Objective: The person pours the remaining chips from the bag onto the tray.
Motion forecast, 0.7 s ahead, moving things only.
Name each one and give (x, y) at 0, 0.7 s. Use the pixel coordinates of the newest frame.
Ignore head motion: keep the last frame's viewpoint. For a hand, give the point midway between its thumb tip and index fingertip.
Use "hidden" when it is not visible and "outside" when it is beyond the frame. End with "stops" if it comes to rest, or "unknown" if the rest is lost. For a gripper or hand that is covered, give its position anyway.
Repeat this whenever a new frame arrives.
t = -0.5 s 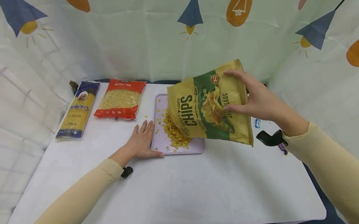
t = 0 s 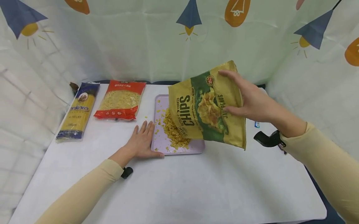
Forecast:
yellow and green chips bag: (208, 107) (208, 92)
right hand: (217, 90) (207, 69)

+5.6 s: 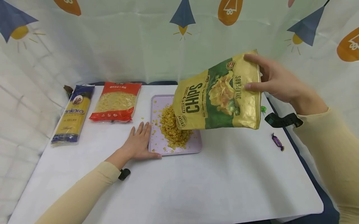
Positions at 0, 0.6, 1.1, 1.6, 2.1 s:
yellow and green chips bag: (219, 95) (229, 97) (233, 111) (225, 118) (223, 120)
right hand: (240, 71) (257, 91) (254, 119) (241, 134) (236, 141)

